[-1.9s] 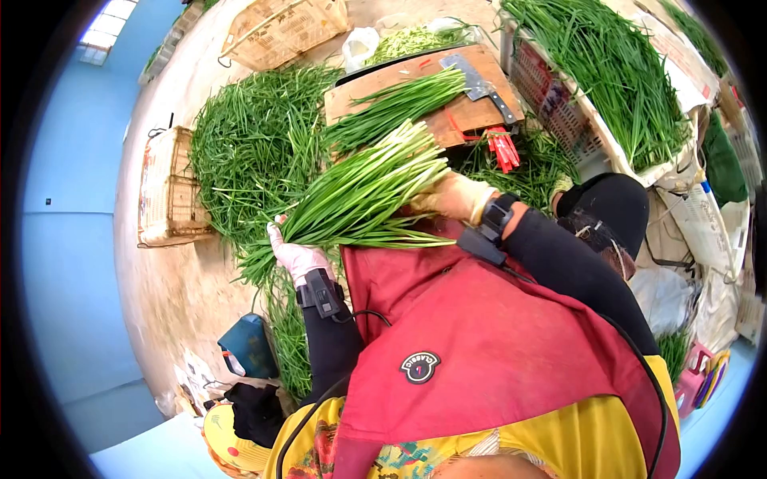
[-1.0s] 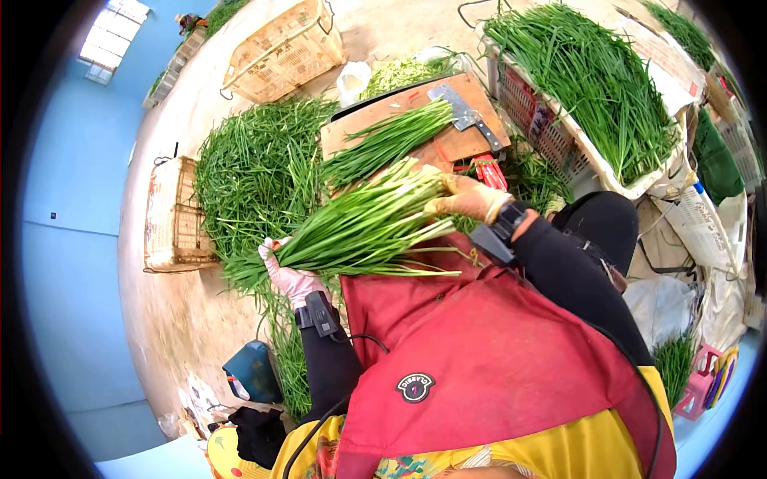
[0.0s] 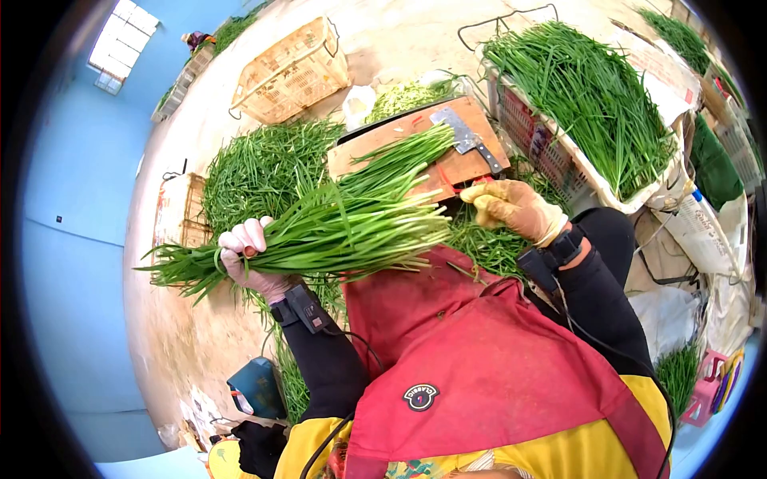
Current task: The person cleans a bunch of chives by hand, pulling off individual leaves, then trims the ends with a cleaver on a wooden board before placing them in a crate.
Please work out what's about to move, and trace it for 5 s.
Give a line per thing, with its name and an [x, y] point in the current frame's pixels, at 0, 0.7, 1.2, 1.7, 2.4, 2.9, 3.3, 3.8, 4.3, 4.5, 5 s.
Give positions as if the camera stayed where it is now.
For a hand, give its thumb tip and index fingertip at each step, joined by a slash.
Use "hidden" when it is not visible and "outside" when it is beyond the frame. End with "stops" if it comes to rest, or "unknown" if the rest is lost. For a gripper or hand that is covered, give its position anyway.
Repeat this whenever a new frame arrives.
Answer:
bunch of green chives: [321, 237] [341, 300] [346, 317] [361, 325] [327, 283] [372, 236] [395, 300] [391, 301] [404, 283] [404, 278] [431, 275]
left hand: [226, 246]/[243, 251] [298, 352]/[298, 338] [319, 383]/[323, 369] [333, 398]/[348, 389] [293, 286]/[293, 281] [335, 309]/[350, 297] [364, 375]/[404, 370] [284, 295]/[290, 284] [392, 269]/[386, 245] [388, 268]/[384, 233] [411, 282]/[437, 282]
right hand: [480, 201]/[468, 198] [436, 234]/[427, 228] [452, 236]/[456, 236] [406, 245]/[417, 239] [491, 216]/[493, 222] [472, 222]/[430, 226] [445, 233]/[429, 234] [447, 228]/[436, 223] [430, 213]/[411, 213] [433, 209]/[402, 203] [500, 185]/[486, 186]

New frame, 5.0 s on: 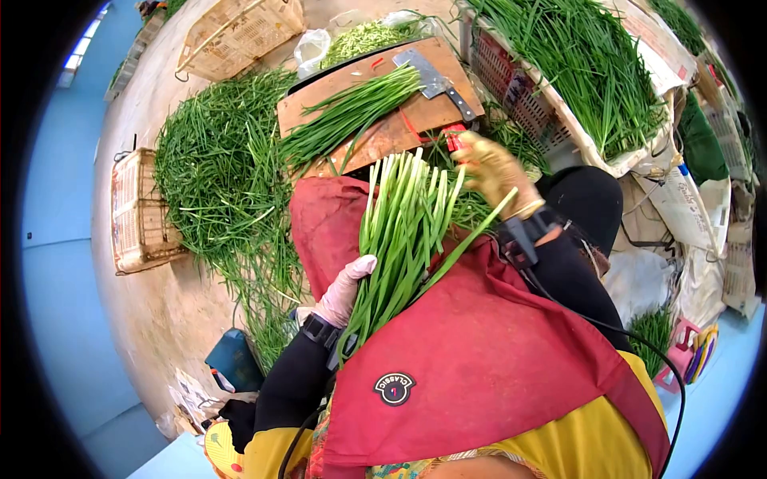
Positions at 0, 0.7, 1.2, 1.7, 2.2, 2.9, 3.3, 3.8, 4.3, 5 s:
bunch of green chives: [398, 245] [392, 239] [394, 237] [406, 238] [390, 236] [391, 233] [402, 234] [404, 231] [403, 225] [394, 229]
left hand: [374, 257]/[405, 252] [375, 244]/[396, 243] [374, 242]/[396, 239] [368, 251]/[384, 242] [365, 245]/[384, 236] [363, 243]/[386, 234] [361, 252]/[379, 242] [380, 256]/[403, 237] [395, 270]/[402, 237] [383, 267]/[393, 236]
right hand: [479, 139]/[461, 138] [447, 217]/[428, 212] [453, 218]/[439, 217] [511, 131]/[504, 121] [426, 228]/[414, 205] [444, 221]/[432, 217] [520, 114]/[512, 112] [439, 188]/[407, 171] [512, 133]/[505, 123] [484, 186]/[463, 193]

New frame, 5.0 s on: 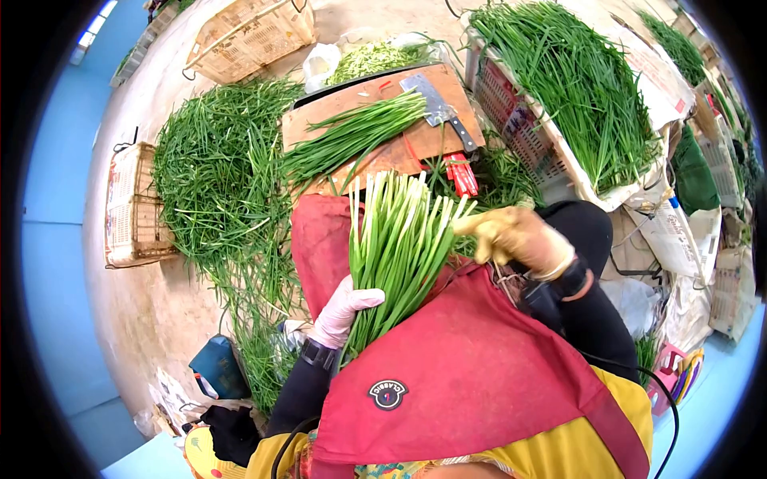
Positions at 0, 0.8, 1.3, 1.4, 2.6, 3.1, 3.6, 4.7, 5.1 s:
bunch of green chives: [395, 257] [377, 259] [385, 257] [386, 256] [383, 260] [347, 250] [355, 246] [403, 241] [394, 243]
left hand: [384, 293]/[393, 263] [363, 296]/[375, 264] [351, 301]/[371, 280] [360, 301]/[377, 274] [364, 306]/[377, 267] [339, 285]/[351, 254] [332, 251]/[351, 242] [402, 279]/[407, 250] [379, 259]/[393, 243]
right hand: [485, 225]/[464, 229] [438, 207]/[421, 192] [439, 215]/[424, 193] [447, 209]/[431, 193] [451, 169]/[447, 163] [382, 232]/[362, 200] [402, 227]/[375, 189] [490, 157]/[483, 143] [433, 206]/[422, 178]

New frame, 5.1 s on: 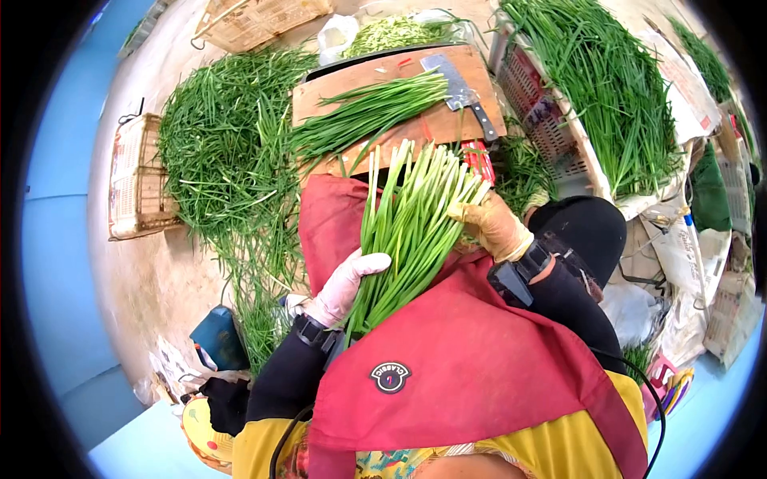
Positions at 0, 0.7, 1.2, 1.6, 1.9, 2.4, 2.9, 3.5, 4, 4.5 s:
bunch of green chives: [405, 239] [402, 250] [406, 253] [420, 242] [415, 241] [420, 243] [415, 243] [422, 246] [416, 233] [427, 232]
left hand: [388, 257]/[404, 238] [386, 253]/[404, 236] [402, 257]/[415, 236] [398, 257]/[413, 238] [390, 255]/[407, 241] [382, 255]/[402, 249] [401, 278]/[407, 246] [408, 275]/[414, 249] [394, 263]/[412, 242] [410, 264]/[429, 255]
right hand: [450, 204]/[440, 171] [450, 202]/[430, 181] [433, 213]/[423, 204] [481, 137]/[469, 135] [553, 170]/[548, 148] [492, 187]/[486, 153] [516, 156]/[507, 150] [452, 153]/[444, 147] [483, 237]/[463, 216] [465, 191]/[410, 150]

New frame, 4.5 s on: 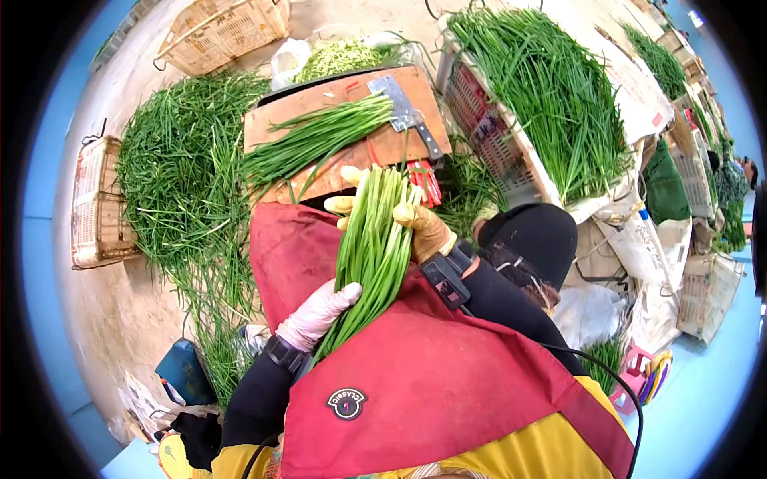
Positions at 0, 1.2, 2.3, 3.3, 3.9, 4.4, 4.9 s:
bunch of green chives: [372, 251] [374, 297] [579, 237] [436, 134] [320, 94] [315, 121] [292, 135]
left hand: [357, 283]/[377, 275] [377, 256]/[395, 222] [318, 287]/[322, 242] [433, 152]/[404, 55] [311, 93]/[328, 45] [339, 131]/[345, 87] [340, 135]/[341, 103]
right hand: [404, 207]/[352, 171] [389, 233]/[372, 198] [707, 256]/[722, 225] [493, 38]/outside [520, 89]/[511, 82] [380, 66]/[376, 62] [325, 84]/[326, 87]

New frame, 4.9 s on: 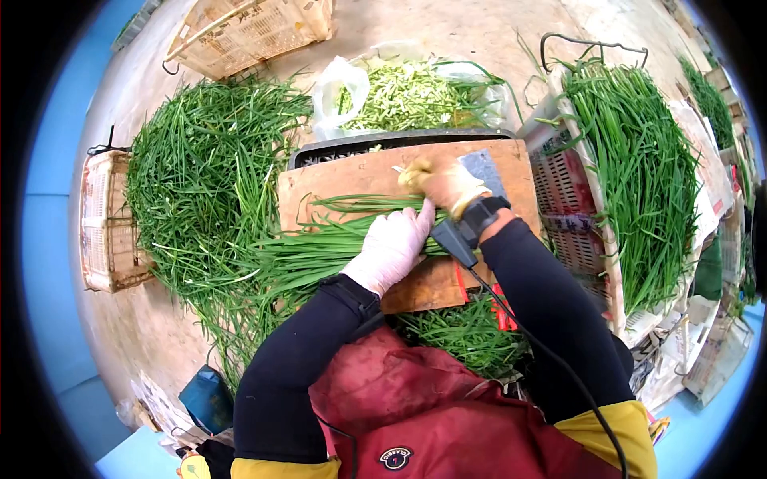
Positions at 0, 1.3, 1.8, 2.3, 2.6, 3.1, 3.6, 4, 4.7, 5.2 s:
bunch of green chives: [354, 245] [409, 234] [376, 243] [396, 242] [398, 241] [399, 242] [399, 244] [396, 241] [437, 243] [450, 238]
left hand: [420, 253]/[425, 207] [444, 262]/[436, 172] [443, 257]/[431, 180] [442, 251]/[428, 182] [451, 249]/[430, 180] [450, 249]/[429, 180] [435, 281]/[422, 189] [418, 252]/[425, 190] [440, 274]/[453, 195] [435, 273]/[452, 194]
right hand: [403, 170]/[402, 172] [486, 322]/[480, 303] [454, 200]/[447, 194] [596, 212]/[586, 202] [521, 293]/[509, 276] [526, 231]/[518, 234] [456, 274]/[440, 267] [464, 285]/[469, 266] [472, 293]/[472, 279] [651, 311]/[656, 301]

